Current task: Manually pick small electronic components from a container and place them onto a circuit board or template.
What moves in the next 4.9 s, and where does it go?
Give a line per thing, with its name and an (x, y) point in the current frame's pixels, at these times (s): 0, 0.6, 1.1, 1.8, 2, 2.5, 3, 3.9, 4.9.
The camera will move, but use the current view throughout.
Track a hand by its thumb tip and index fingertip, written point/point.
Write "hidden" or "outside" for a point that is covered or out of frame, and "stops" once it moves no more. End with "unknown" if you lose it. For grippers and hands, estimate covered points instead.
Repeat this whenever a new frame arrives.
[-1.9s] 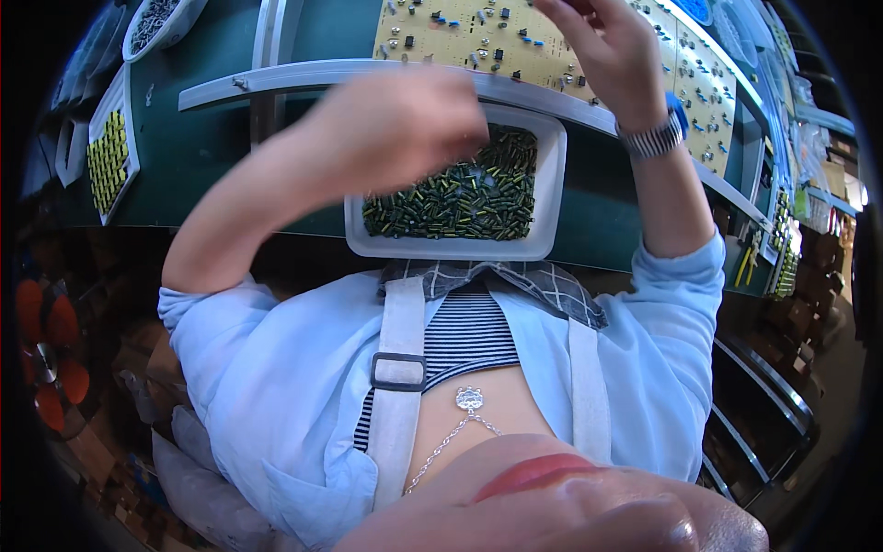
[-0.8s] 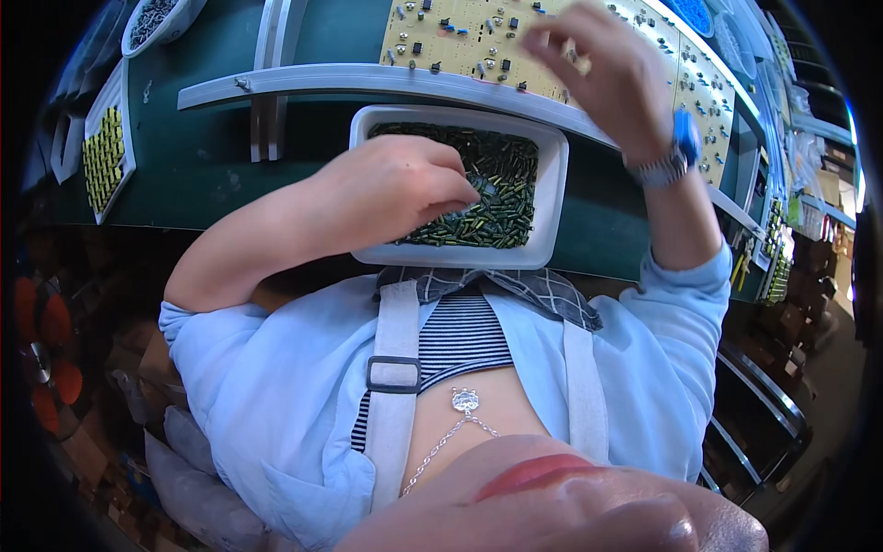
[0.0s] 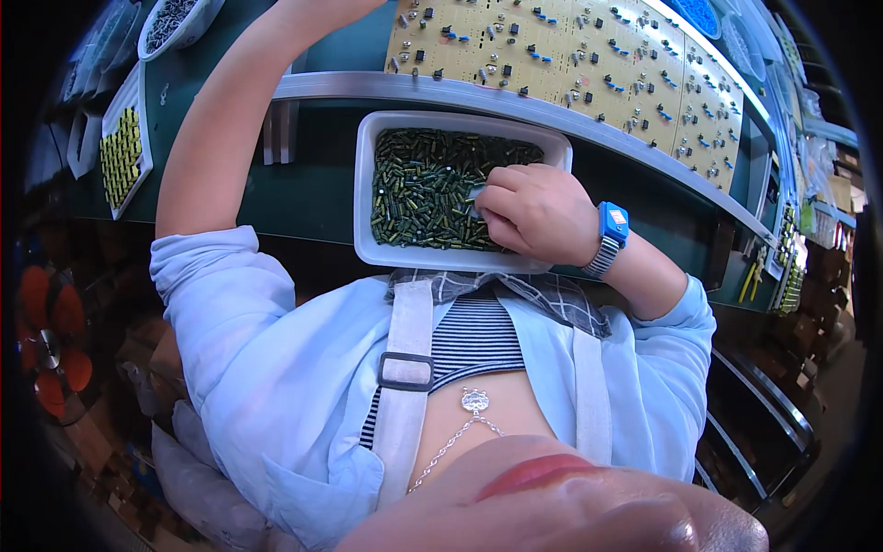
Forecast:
small green capacitor: hidden hidden hidden hidden hidden hidden hidden (497, 226) (618, 27)
left hand: outside outside (454, 230)/(463, 217) (462, 229)/(470, 222) (460, 223)/(471, 220) (473, 202)/(493, 195) outside outside (477, 234)/(480, 228)
right hand: (493, 219)/(487, 207) (505, 179)/(487, 166) outside outside outside outside (495, 172)/(498, 151) (516, 238)/(513, 230) (633, 35)/(625, 21)

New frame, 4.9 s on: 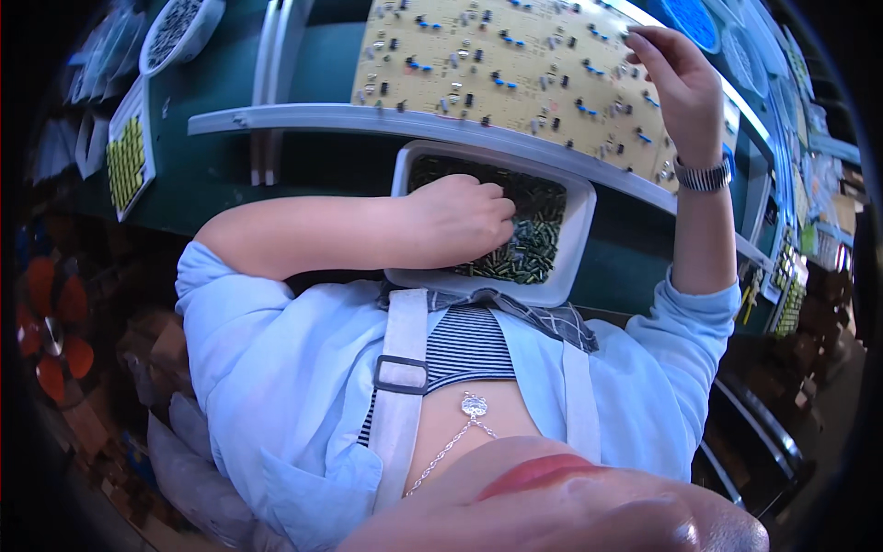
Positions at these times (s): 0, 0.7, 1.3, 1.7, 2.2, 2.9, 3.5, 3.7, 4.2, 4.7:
left hand: (478, 238)/(480, 232) (479, 245)/(484, 239) (495, 254)/(497, 250) (487, 249)/(500, 244) (493, 241)/(505, 237) (556, 34)/(552, 28) (571, 48)/(569, 40) (579, 54)/(581, 47) (465, 233)/(471, 226) (483, 239)/(498, 232)
right hand: (641, 46)/(633, 31) (615, 26)/(618, 31) (590, 7)/(599, 14) (583, 7)/(594, 11) (580, 12)/(588, 12) (499, 251)/(500, 236) (487, 243)/(487, 232) (499, 234)/(494, 219) (626, 64)/(630, 64) (627, 66)/(638, 75)

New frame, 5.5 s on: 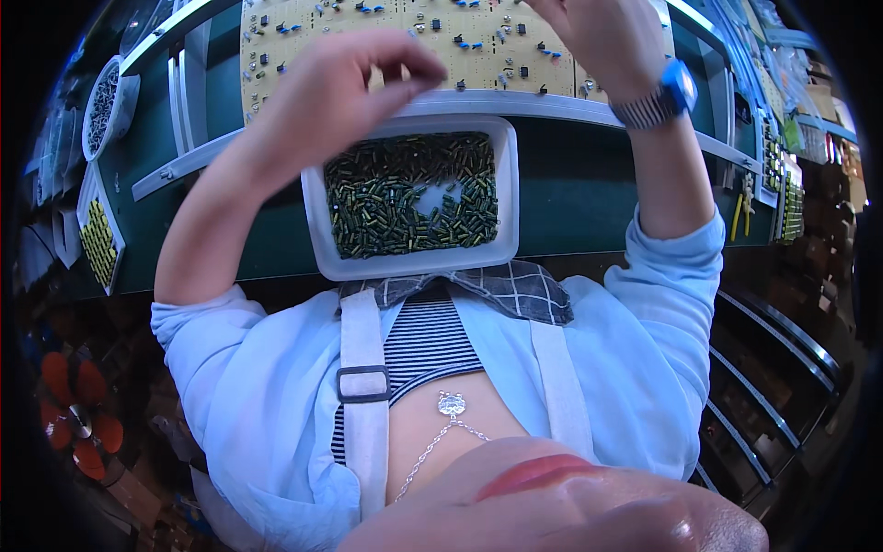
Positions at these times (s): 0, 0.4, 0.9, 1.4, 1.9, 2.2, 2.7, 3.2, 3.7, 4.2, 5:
small green capacitor: (443, 80) (429, 24) hidden hidden hidden hidden hidden hidden hidden hidden hidden
small green capacitor: hidden hidden (412, 207) (442, 164) (524, 71) (518, 66) hidden hidden hidden hidden hidden
left hand: (421, 103)/(440, 83) (409, 29)/(411, 25) (441, 39)/(445, 25) (429, 34)/(432, 23) (420, 213)/(420, 203) (429, 213)/(430, 205) (425, 215)/(432, 205) (437, 206)/(448, 198) (408, 74)/(404, 70) (423, 61)/(419, 58) (426, 70)/(412, 67)
right hand: outside (450, 219)/(452, 210) (434, 215)/(426, 205) (463, 170)/(450, 152) (532, 73)/(537, 65) (529, 70)/(544, 73) (524, 66)/(543, 71) (524, 73)/(537, 70) (456, 211)/(460, 202) (461, 203)/(457, 191) (461, 204)/(444, 192)

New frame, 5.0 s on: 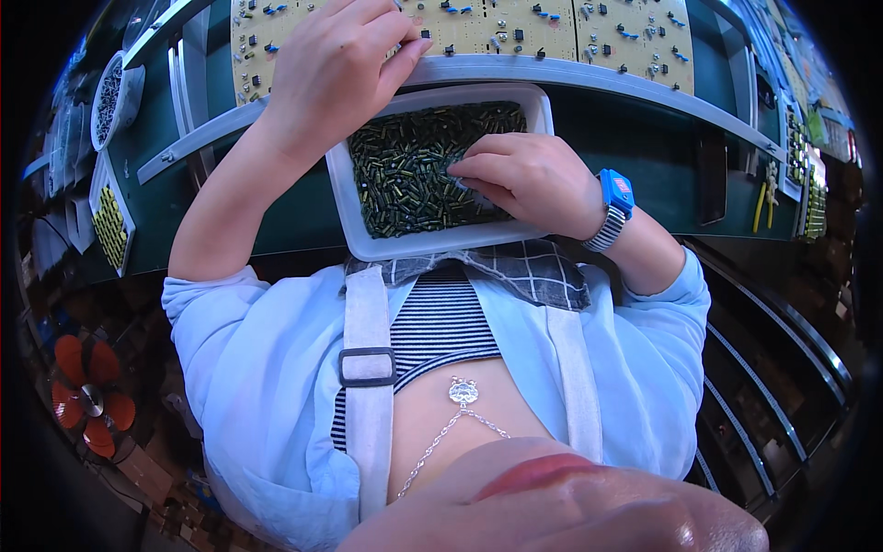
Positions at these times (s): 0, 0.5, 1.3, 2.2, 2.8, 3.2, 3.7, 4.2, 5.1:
small green capacitor: (450, 174) (476, 108) (523, 1) hidden hidden hidden hidden hidden hidden
small green capacitor: hidden hidden hidden hidden (457, 180) (492, 103) (536, 13) outside hidden
left hand: (434, 45)/(419, 41) (474, 189)/(477, 167) (465, 203)/(474, 191) outside outside outside (462, 203)/(468, 193) (475, 202)/(481, 197) outside
right hand: (476, 185)/(459, 172) outside (532, 1)/(555, 8) (494, 201)/(497, 186) (492, 202)/(472, 183) (548, 108)/(516, 75) outside outside (494, 195)/(499, 184)

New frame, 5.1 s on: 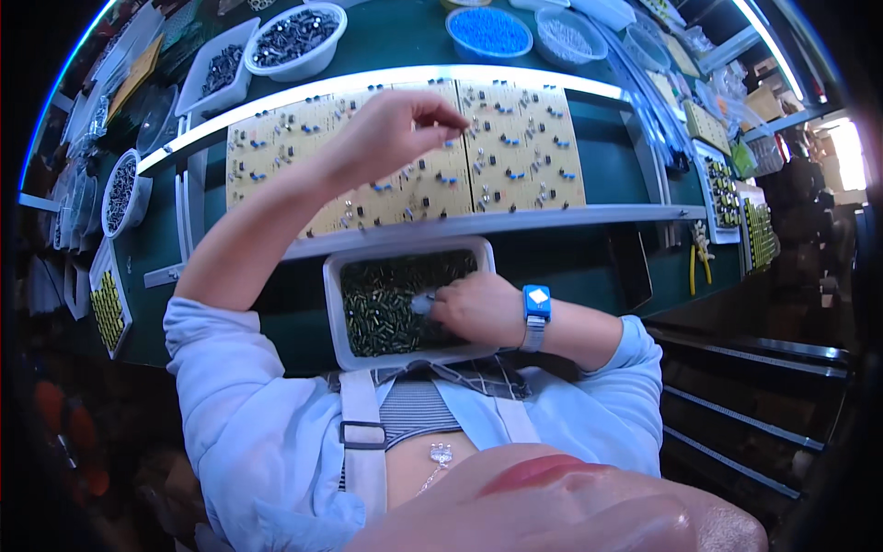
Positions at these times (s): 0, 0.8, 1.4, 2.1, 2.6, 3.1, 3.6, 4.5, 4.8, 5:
small green capacitor: (461, 132) (488, 118) (486, 121) hidden hidden hidden hidden hidden hidden hidden
small green capacitor: hidden hidden hidden hidden (476, 236) (500, 155) (493, 156) hidden hidden hidden
left hand: (453, 136)/(463, 125) (481, 123)/(477, 122) (476, 123)/(477, 119) (476, 127)/(485, 122) (480, 162)/(488, 153) (428, 320)/(430, 314) (435, 305)/(468, 300) (482, 186)/(483, 182) stops
right hand: (446, 320)/(449, 311) (436, 324)/(440, 316) (434, 320)/(429, 311) (434, 318)/(428, 308) (489, 247)/(483, 234) (510, 157)/(514, 149) (504, 159)/(511, 159) (474, 309)/(465, 298) (459, 301)/(454, 290) (458, 302)/(453, 293)

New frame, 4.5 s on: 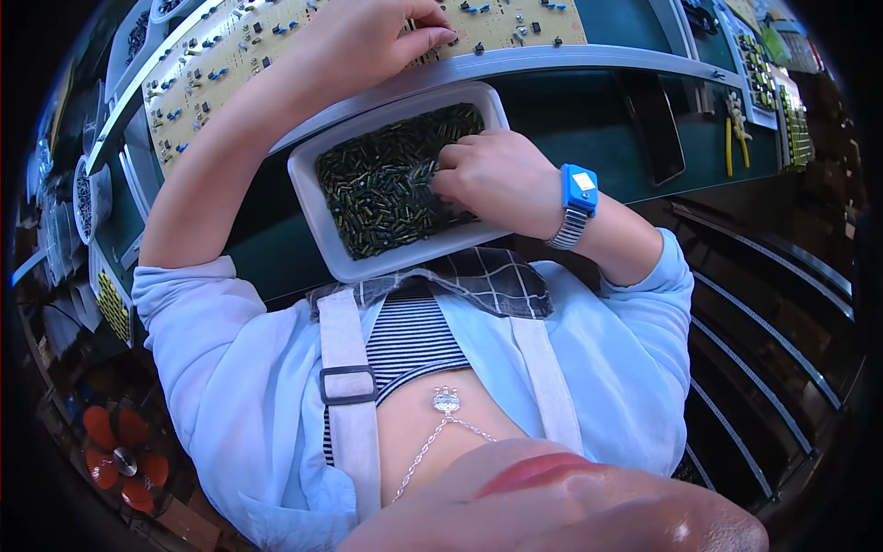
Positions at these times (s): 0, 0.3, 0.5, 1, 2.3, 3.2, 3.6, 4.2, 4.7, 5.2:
small green capacitor: hidden (415, 177) (417, 183) (418, 181) (531, 39) hidden hidden hidden hidden hidden
left hand: (438, 40)/(440, 35) (439, 48)/(438, 42) (438, 48)/(434, 41) (447, 47)/(433, 45) (447, 188)/(467, 179) outside outside (454, 193)/(451, 181) (438, 218)/(441, 205) (466, 152)/(482, 128)
right hand: (463, 195)/(449, 182) (440, 188)/(430, 175) (437, 189)/(428, 179) (439, 188)/(433, 176) (543, 38)/(546, 35) (445, 203)/(444, 196) (440, 203)/(424, 190) outside outside outside

